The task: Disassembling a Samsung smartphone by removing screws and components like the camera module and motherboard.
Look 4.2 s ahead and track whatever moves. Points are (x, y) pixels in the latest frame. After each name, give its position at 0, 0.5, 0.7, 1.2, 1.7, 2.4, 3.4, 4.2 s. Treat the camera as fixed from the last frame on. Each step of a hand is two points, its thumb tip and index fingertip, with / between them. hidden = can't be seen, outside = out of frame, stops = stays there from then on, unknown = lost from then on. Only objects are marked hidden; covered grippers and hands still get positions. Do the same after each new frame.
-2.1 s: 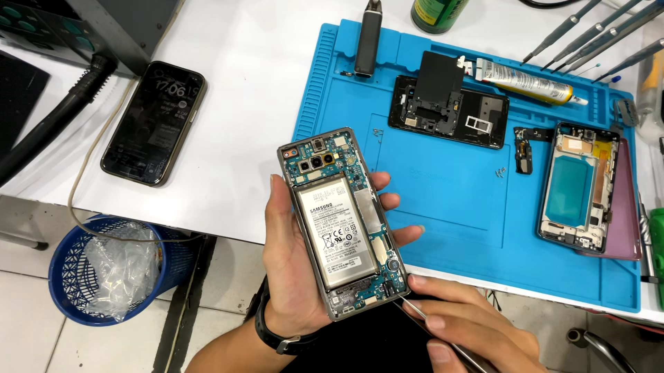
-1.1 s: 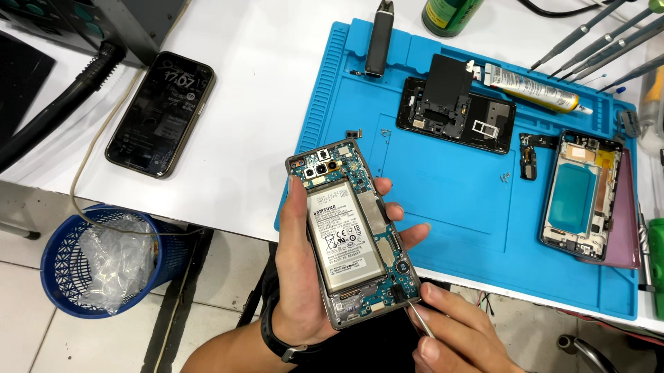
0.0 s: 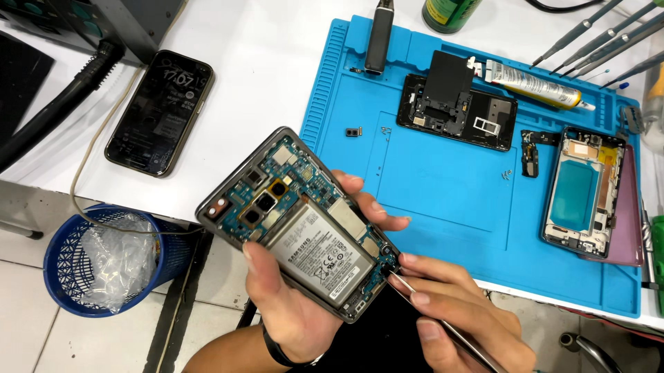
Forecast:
opened Samsung phone: (303, 226) (299, 234) (301, 235) (298, 234) (305, 231) (334, 227) (333, 224) (339, 229)
silver tweezers: (446, 326) (443, 324) (443, 324) (424, 321) (462, 320) (510, 331) (502, 334) (506, 311)
left hand: (253, 244)/(340, 183) (247, 274)/(331, 191) (257, 275)/(339, 193) (250, 275)/(326, 199) (245, 260)/(319, 186) (259, 202)/(384, 186) (260, 215)/(403, 200) (265, 217)/(408, 209)
right hand: (425, 310)/(410, 293) (421, 309)/(407, 295) (423, 303)/(407, 291) (409, 316)/(393, 291) (444, 317)/(432, 293) (485, 327)/(485, 297) (450, 319)/(451, 307) (453, 307)/(456, 299)

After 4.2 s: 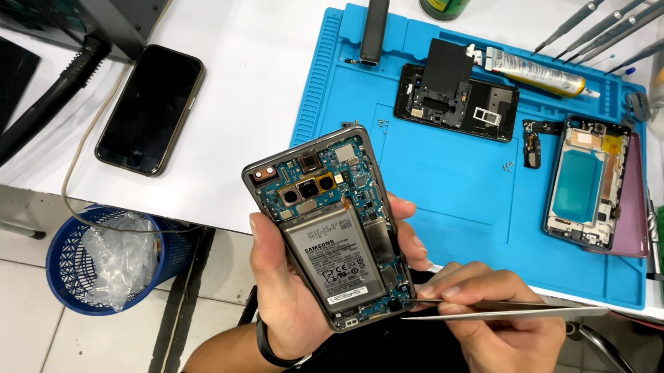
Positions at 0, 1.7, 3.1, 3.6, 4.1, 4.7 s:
opened Samsung phone: (330, 229) (380, 226) (396, 235) (403, 237) (405, 243) (406, 238)
silver tweezers: (504, 310) hidden (490, 212) stops
silver spiral-grip screwdriver: (654, 236) (654, 236) hidden (663, 232) (660, 255) (531, 228)
left hand: (253, 218)/(401, 207) (329, 187)/(429, 186) (364, 184)/(435, 177) (369, 186)/(436, 175) (370, 191)/(445, 187) (379, 191)/(437, 166)
right hand: (450, 307)/(453, 297) outside/(59, 248) (644, 230)/(644, 228) outside outside (575, 254)/(542, 224)

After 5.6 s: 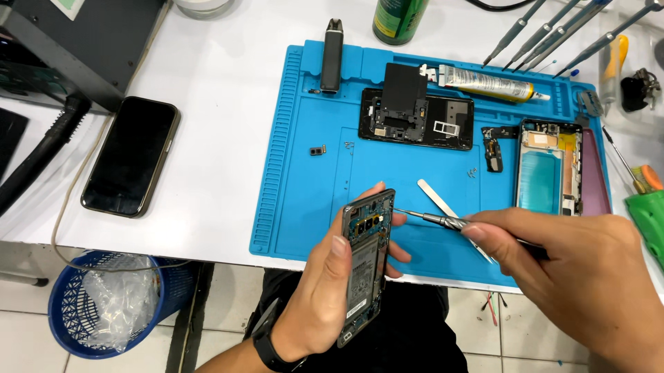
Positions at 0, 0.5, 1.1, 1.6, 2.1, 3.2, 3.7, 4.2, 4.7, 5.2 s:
silver spiral-grip screwdriver: (467, 227) (457, 213) (448, 216) (434, 214) (441, 215) (430, 222) (422, 218) (423, 221) (424, 229) (424, 222)
left hand: (339, 230)/(380, 188) (351, 233)/(376, 181) (352, 233)/(376, 181) (350, 229)/(375, 181) (352, 231)/(375, 183) (348, 223)/(376, 185) (342, 234)/(368, 184) (345, 236)/(371, 188) (347, 229)/(374, 188) (346, 238)/(370, 187)
right hand: (479, 233)/(473, 225) (459, 204)/(453, 221) (439, 209)/(495, 239) (438, 220)/(479, 236) (436, 212)/(480, 231) (426, 239)/(470, 244) (426, 215)/(435, 254) (429, 229)/(469, 255) (422, 247)/(456, 240) (428, 212)/(430, 253)

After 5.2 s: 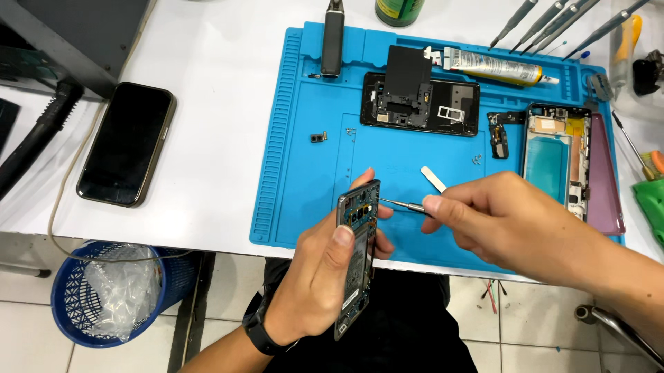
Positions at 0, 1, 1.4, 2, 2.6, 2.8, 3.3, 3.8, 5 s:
silver spiral-grip screwdriver: (425, 209) (428, 214) (439, 211) (426, 216) (430, 208) (424, 208) (447, 214) (429, 210) (430, 214)
right hand: (430, 200)/(432, 241) (424, 233)/(446, 219) (428, 192)/(483, 249) (426, 236)/(450, 224) (427, 196)/(445, 250) (432, 214)/(465, 242) (425, 228)/(455, 222) (430, 221)/(464, 246) (429, 235)/(459, 235)

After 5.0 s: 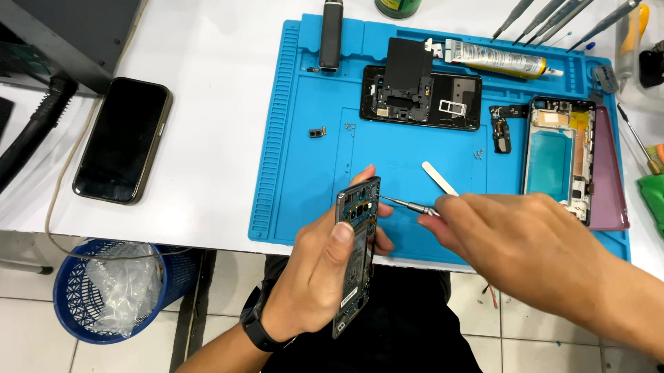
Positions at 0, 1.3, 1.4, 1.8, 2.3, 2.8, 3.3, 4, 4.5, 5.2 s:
silver spiral-grip screwdriver: (431, 211) (427, 204) (424, 204) (425, 211) (432, 204) (433, 202) (448, 208) stops
right hand: (430, 232)/(460, 233) (430, 197)/(473, 255) (436, 210)/(455, 251) (433, 228)/(444, 216) (431, 221)/(455, 226) (427, 200)/(477, 245) (429, 235)/(449, 197) (437, 209)/(445, 203) (434, 236)/(429, 176) (439, 226)/(436, 194)

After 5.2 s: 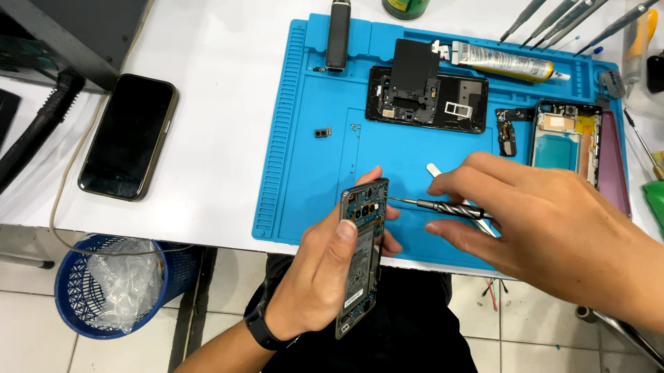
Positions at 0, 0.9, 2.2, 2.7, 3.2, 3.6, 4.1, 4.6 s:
opened Samsung phone: (361, 257) (305, 236) (295, 235) (294, 234) (301, 232) (301, 232) (304, 238) (343, 270)
silver tweezers: (467, 208) (467, 208) (467, 208) (467, 208) (467, 208) (467, 208) (458, 198) (500, 192)
silver spiral-grip screwdriver: (454, 209) (450, 192) hidden (398, 177) (494, 193) (482, 201) (481, 185) (481, 185)
left hand: (346, 219)/(378, 173) (272, 195)/(320, 145) (258, 190)/(312, 143) (257, 190)/(313, 143) (264, 192)/(317, 143) (263, 191)/(314, 143) (265, 195)/(317, 146) (307, 215)/(375, 180)
right hand: (443, 229)/(440, 197) (444, 206)/(433, 183) (398, 179)/(345, 152) (408, 196)/(376, 143) (481, 193)/(502, 192) (474, 207)/(480, 188) (465, 234)/(464, 201) (476, 223)/(502, 187)

